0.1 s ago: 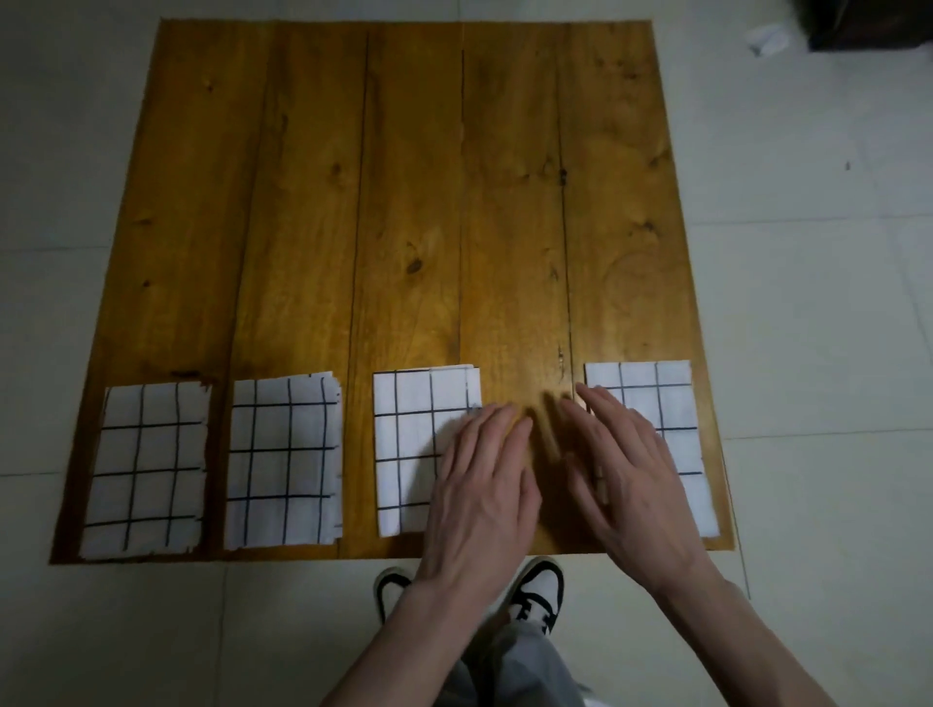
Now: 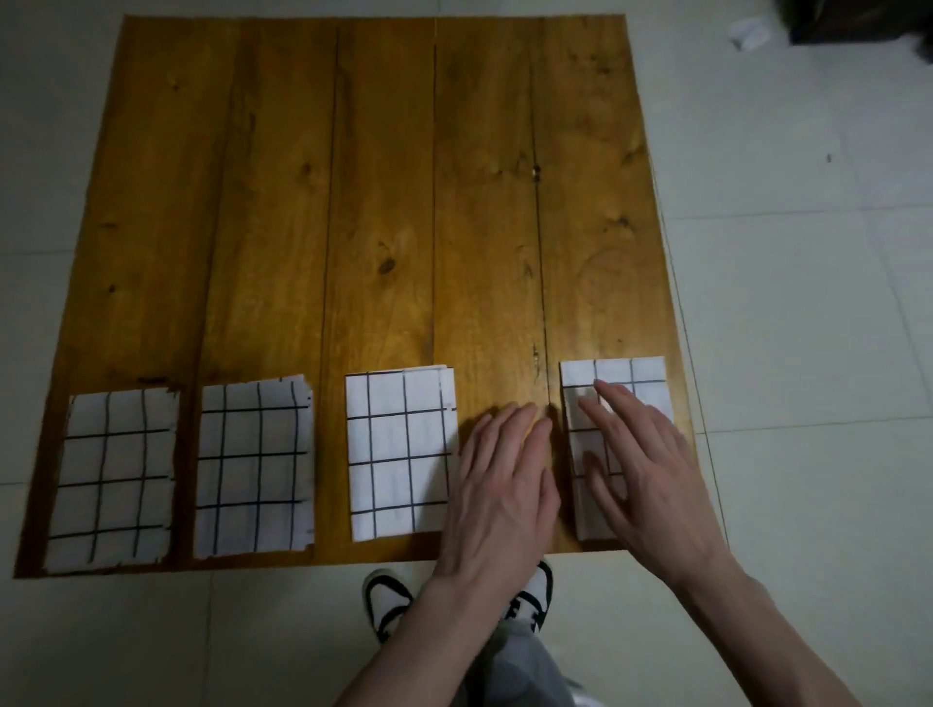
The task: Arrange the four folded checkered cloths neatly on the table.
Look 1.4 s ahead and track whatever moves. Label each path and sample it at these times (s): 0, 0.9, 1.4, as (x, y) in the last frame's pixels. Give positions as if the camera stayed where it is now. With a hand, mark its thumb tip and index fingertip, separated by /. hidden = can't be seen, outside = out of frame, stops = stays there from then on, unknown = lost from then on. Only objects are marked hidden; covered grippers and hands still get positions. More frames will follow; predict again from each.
folded white checkered cloth: (624, 446) (565, 441) (553, 449)
left hand: (543, 466)/(543, 421) (533, 474)/(529, 414) (519, 482)/(514, 422)
right hand: (591, 459)/(588, 396) (557, 460)/(564, 408) (546, 467)/(551, 414)

